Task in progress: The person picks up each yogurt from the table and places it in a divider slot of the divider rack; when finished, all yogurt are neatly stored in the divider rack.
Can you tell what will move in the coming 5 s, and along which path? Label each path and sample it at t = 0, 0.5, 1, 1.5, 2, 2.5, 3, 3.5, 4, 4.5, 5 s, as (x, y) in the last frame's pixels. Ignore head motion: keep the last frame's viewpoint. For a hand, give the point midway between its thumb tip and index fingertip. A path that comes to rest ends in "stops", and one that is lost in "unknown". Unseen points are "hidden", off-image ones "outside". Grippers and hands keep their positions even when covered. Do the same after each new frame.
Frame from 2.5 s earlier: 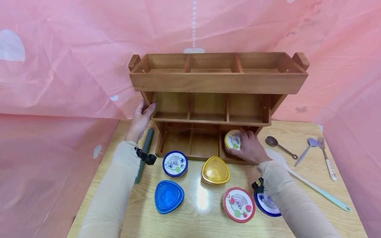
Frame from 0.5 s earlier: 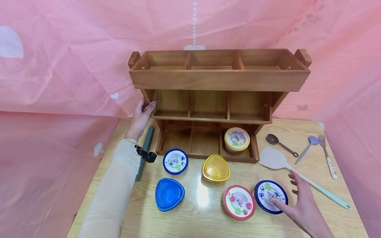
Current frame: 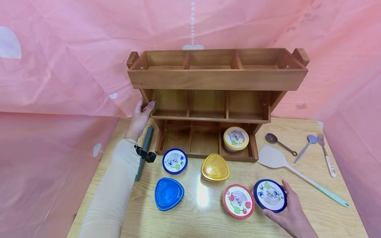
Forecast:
yogurt cup with round blue-rimmed lid: (270, 196) (270, 196) (273, 193) (271, 169) (257, 153) (235, 143) (217, 139) (209, 137) (204, 135) stops
right hand: (281, 195) (277, 196) (279, 193) (279, 168) (263, 153) (241, 144) (223, 139) (215, 136) (210, 134) stops

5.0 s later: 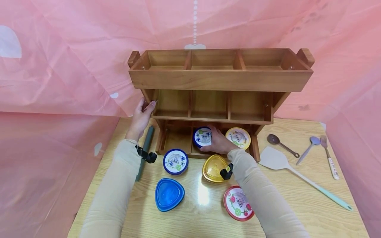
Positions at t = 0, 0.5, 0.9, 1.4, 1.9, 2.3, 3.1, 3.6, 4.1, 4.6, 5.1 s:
yogurt cup with round red-rimmed lid: (240, 203) (240, 203) (240, 203) (240, 203) (240, 203) (240, 203) (240, 204) (245, 205) (234, 179) (203, 150) (194, 139)
right hand: (210, 136) (211, 131) (218, 138) (235, 156) (249, 178) (247, 195) (243, 204) (247, 203) (239, 178) (208, 149) (200, 138)

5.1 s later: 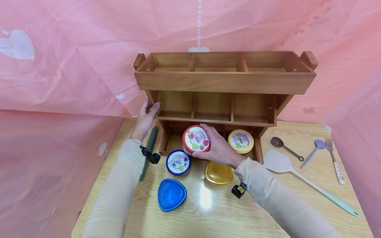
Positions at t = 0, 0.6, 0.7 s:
yogurt cup with round red-rimmed lid: (197, 140) (185, 137) (182, 137)
right hand: (203, 139) (190, 136) (188, 135)

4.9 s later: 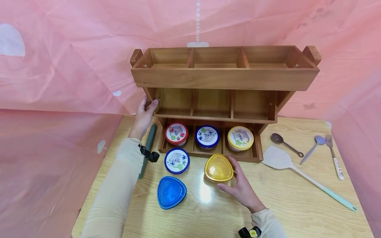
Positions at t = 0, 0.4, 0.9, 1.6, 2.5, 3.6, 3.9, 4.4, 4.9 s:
yogurt cup with triangular yellow lid: (219, 169) (219, 169) (221, 168) (255, 151) (269, 114) (260, 107) stops
right hand: (229, 170) (228, 169) (230, 169) (267, 155) (278, 120) (269, 110) (269, 109) (273, 110) (280, 123)

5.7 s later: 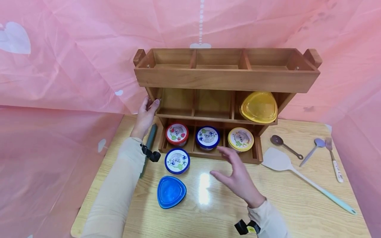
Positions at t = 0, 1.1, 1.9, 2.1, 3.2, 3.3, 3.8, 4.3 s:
yogurt cup with triangular blue lid: (171, 192) (171, 192) (170, 192) (170, 192) (194, 163) (198, 154) (209, 121) (211, 108)
right hand: (221, 159) (177, 189) (175, 190) (175, 190) (202, 164) (206, 155) (220, 123) (222, 109)

